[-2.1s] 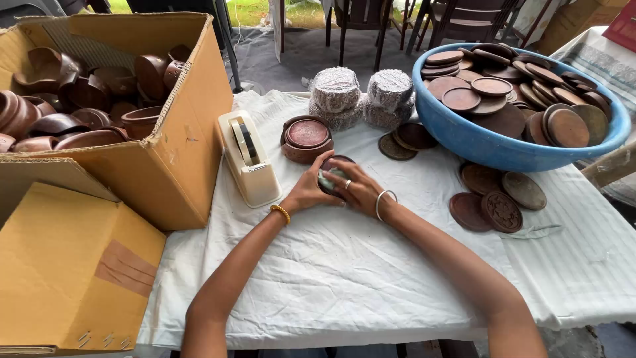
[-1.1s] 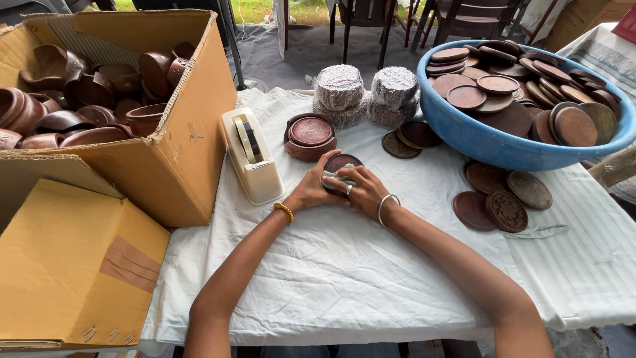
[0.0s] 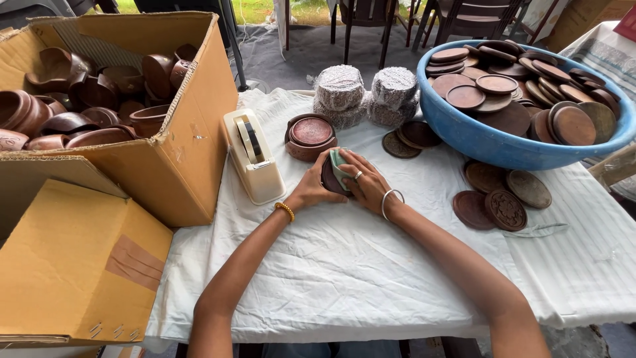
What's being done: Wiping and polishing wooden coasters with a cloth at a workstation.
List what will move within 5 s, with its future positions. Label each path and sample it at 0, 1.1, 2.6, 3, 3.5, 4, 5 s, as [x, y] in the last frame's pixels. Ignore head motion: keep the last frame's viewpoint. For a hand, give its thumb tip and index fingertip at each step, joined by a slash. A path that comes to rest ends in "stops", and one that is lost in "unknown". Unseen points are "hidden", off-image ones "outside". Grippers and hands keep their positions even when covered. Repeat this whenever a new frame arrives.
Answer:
dark round wooden coaster: [335, 174] [334, 176] [342, 171] [342, 171] [343, 169] [336, 172] [347, 166]
left hand: [346, 201]/[338, 147] [345, 201]/[336, 146] [346, 200]/[338, 146] [346, 200]/[338, 146] [344, 200]/[337, 146] [343, 195]/[338, 159] [339, 180]/[338, 158]
right hand: [345, 180]/[340, 166] [344, 189]/[328, 163] [339, 188]/[325, 172] [345, 195]/[327, 171] [338, 190]/[323, 170] [338, 184]/[330, 156] [348, 183]/[325, 162]

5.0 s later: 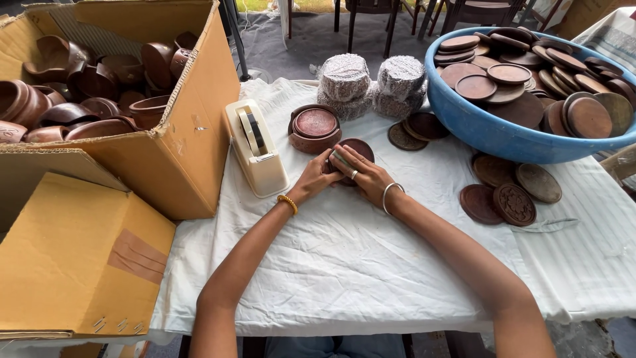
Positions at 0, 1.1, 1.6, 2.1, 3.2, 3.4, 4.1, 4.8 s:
dark round wooden coaster: [352, 160] [347, 171] [345, 178] [345, 176] [338, 167] [339, 168] [340, 165] [339, 161]
small pale green cloth: [341, 159] [341, 168] [340, 158] [341, 154] [339, 154] [335, 154] [345, 143] [345, 148]
left hand: [344, 174]/[343, 152] [345, 182]/[347, 153] [341, 174]/[340, 156] [348, 178]/[340, 159] [342, 177]/[342, 160] [342, 181]/[341, 169] [345, 182]/[344, 165] [344, 182]/[341, 161]
right hand: [353, 178]/[330, 156] [345, 187]/[328, 176] [350, 176]/[337, 158] [352, 174]/[340, 155] [353, 172]/[335, 154] [350, 175]/[331, 156] [354, 166]/[344, 139] [353, 165]/[346, 135]

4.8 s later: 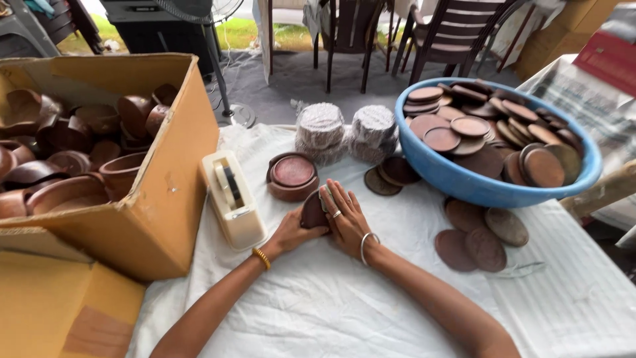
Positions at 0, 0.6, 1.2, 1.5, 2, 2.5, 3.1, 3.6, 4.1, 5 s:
dark round wooden coaster: [318, 210] [325, 207] [332, 221] [327, 231] [300, 221] [287, 244] [324, 203] [305, 215] [296, 222] [302, 219]
small pale green cloth: [323, 199] [339, 198] [341, 206] [334, 212] [314, 203] [290, 239] [337, 199] [308, 208] [298, 215] [314, 208]
left hand: [324, 231]/[320, 209] [330, 225]/[326, 216] [339, 230]/[338, 221] [332, 238]/[338, 233] [304, 233]/[306, 219] [295, 250]/[294, 242] [330, 223]/[319, 217] [316, 232]/[309, 224] [308, 234]/[303, 228] [314, 236]/[308, 214]
right hand: [332, 215]/[323, 187] [349, 207]/[339, 173] [345, 215]/[339, 186] [328, 225]/[315, 209] [315, 201]/[312, 182] [284, 249]/[268, 239] [343, 187]/[344, 180] [308, 210]/[306, 190] [296, 225]/[284, 205] [315, 209]/[314, 190]

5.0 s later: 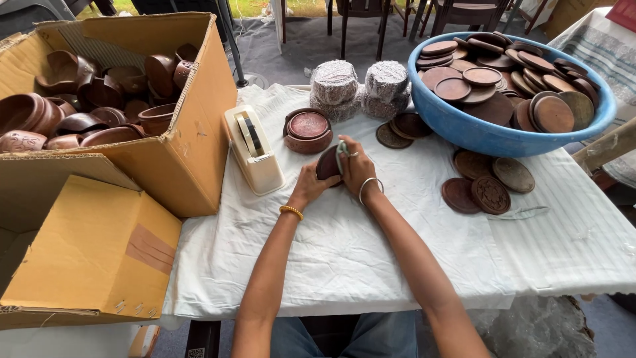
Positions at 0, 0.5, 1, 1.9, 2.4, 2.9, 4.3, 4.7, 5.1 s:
small pale green cloth: [341, 152] [345, 155] [327, 160] [338, 148] [332, 155] [348, 153] [345, 156] [333, 155] [338, 153]
left hand: [340, 178]/[334, 158] [340, 181]/[333, 173] [329, 182]/[326, 178] [337, 180]/[329, 173] [336, 178]/[331, 173] [342, 176]/[332, 170] [340, 176]/[331, 165] [333, 176]/[327, 170] [337, 178]/[329, 170]
right hand: [342, 153]/[341, 135] [347, 149]/[345, 137] [316, 174]/[314, 150] [337, 149]/[335, 134] [325, 166]/[322, 146] [346, 146]/[349, 133] [344, 151]/[345, 137] [324, 165]/[321, 145] [335, 157]/[338, 134]

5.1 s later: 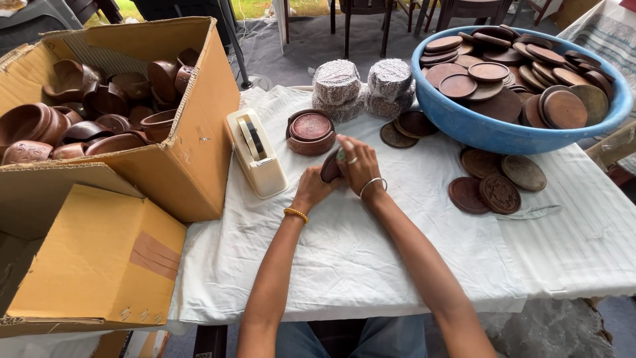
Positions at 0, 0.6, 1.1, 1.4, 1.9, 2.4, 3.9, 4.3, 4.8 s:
small pale green cloth: [341, 154] [346, 159] [347, 155] [332, 160] [348, 153] [333, 167] [350, 149] [343, 150] [330, 154]
right hand: [339, 158]/[341, 135] [341, 156]/[345, 136] [347, 150]/[345, 134] [330, 165]/[319, 149] [346, 146]/[346, 138] [325, 173]/[318, 155] [353, 152]/[350, 132] [338, 157]/[331, 140] [328, 167]/[316, 149]

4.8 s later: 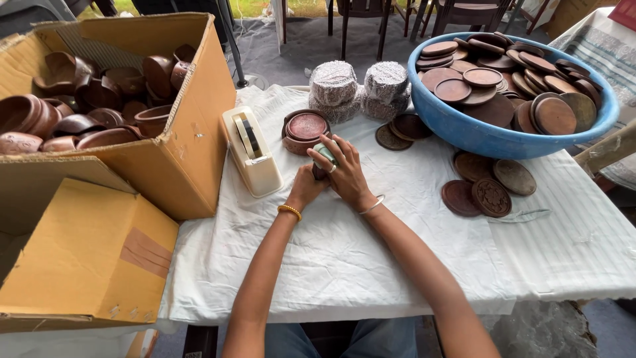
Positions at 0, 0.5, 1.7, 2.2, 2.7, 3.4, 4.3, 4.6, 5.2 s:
dark round wooden coaster: [319, 171] [329, 160] [327, 163] [326, 167] [320, 179] [322, 178] [324, 174] [330, 164] [327, 162]
small pale green cloth: [324, 153] [346, 143] [342, 145] [336, 151] [325, 165] [328, 161] [332, 157] [342, 148] [341, 148]
left hand: [331, 178]/[328, 172] [336, 175]/[329, 169] [335, 175]/[331, 169] [336, 176]/[330, 170] [329, 183]/[326, 173] [329, 182]/[325, 176] [335, 178]/[328, 175] [337, 175]/[332, 168] [334, 169]/[332, 157]
right hand: [322, 166]/[310, 148] [343, 145]/[342, 132] [340, 152]/[338, 133] [335, 155]/[333, 136] [324, 170]/[311, 160] [322, 171]/[315, 154] [335, 161]/[319, 153] [342, 155]/[337, 136] [343, 154]/[338, 134]

